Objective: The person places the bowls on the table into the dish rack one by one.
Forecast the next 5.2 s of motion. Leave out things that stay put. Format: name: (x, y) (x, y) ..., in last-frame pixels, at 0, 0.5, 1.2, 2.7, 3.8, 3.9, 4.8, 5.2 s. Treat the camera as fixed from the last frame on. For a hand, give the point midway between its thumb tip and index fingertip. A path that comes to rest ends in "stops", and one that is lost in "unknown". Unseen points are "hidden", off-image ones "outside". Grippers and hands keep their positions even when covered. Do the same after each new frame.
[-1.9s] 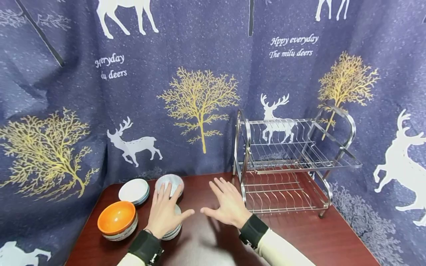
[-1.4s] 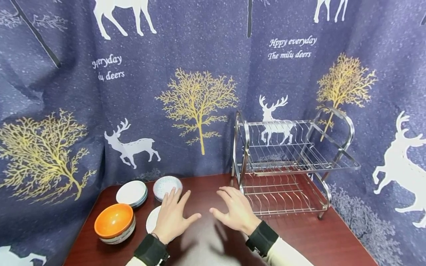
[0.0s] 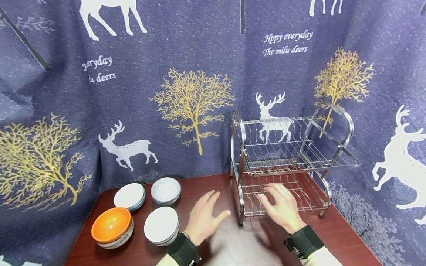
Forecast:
two-tier metal dish rack: (286, 162) (286, 162) (286, 162) (288, 161) (286, 162) (284, 162) (278, 163) (275, 163)
left hand: (224, 203) (231, 202) (241, 200) (244, 206) (241, 207) (240, 207) (234, 208) (232, 209)
right hand: (262, 193) (282, 188) (308, 183) (330, 188) (328, 188) (327, 188) (320, 189) (317, 189)

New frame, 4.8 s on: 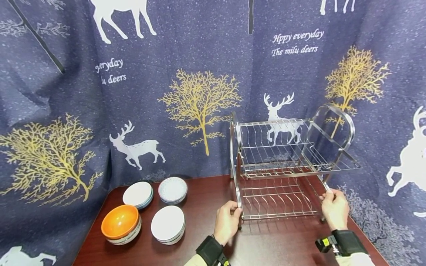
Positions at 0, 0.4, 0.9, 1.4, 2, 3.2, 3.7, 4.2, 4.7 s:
two-tier metal dish rack: (286, 165) (283, 165) (279, 165) (276, 165) (274, 165) (266, 165) (264, 165) (260, 166) (258, 166)
left hand: (240, 210) (238, 210) (234, 211) (231, 211) (229, 212) (222, 213) (219, 214) (216, 215) (214, 216)
right hand: (330, 192) (327, 192) (322, 191) (319, 191) (317, 191) (309, 192) (306, 192) (303, 192) (301, 192)

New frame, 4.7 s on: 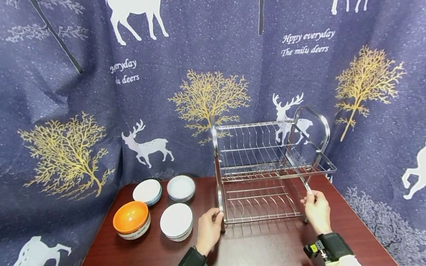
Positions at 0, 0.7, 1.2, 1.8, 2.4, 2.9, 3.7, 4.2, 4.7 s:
left hand: (222, 214) (219, 215) (216, 215) (215, 214) (215, 215) (215, 214) (209, 215) (203, 219) (198, 219)
right hand: (310, 193) (306, 193) (304, 193) (303, 192) (302, 193) (303, 191) (285, 194) (269, 195) (258, 196)

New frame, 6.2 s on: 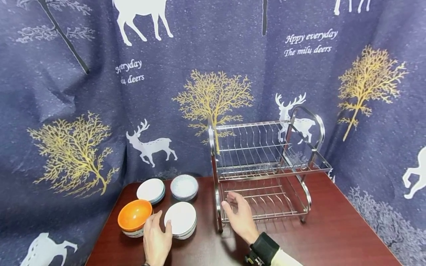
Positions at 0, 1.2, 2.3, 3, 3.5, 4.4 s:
white ceramic bowl: (180, 218) (180, 218) (181, 217) (182, 215) (191, 216) (202, 217)
left hand: (163, 218) (164, 223) (164, 222) (164, 219) (173, 216) (184, 216)
right hand: (225, 199) (216, 208) (216, 209) (216, 208) (219, 205) (216, 216)

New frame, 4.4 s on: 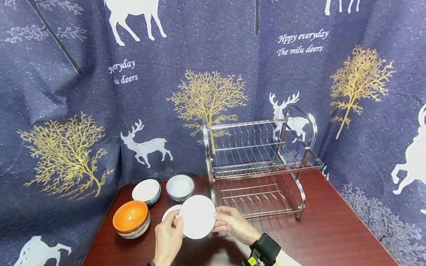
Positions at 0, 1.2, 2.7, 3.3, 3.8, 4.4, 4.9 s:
white ceramic bowl: (198, 216) (227, 203) (232, 178) (229, 175) (226, 175) (226, 177) (225, 178)
left hand: (179, 216) (201, 213) (214, 210) stops
right hand: (212, 216) (238, 200) (235, 174) (228, 176) (223, 178) (222, 184) (220, 187)

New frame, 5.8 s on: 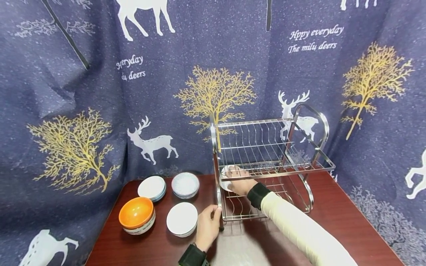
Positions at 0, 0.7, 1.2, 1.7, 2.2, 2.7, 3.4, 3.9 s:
left hand: (220, 210) (220, 212) (218, 213) (205, 210) (185, 211) (173, 214) (167, 223) (168, 227)
right hand: (226, 181) (228, 182) (225, 188) (221, 197) (218, 202) (218, 205) stops

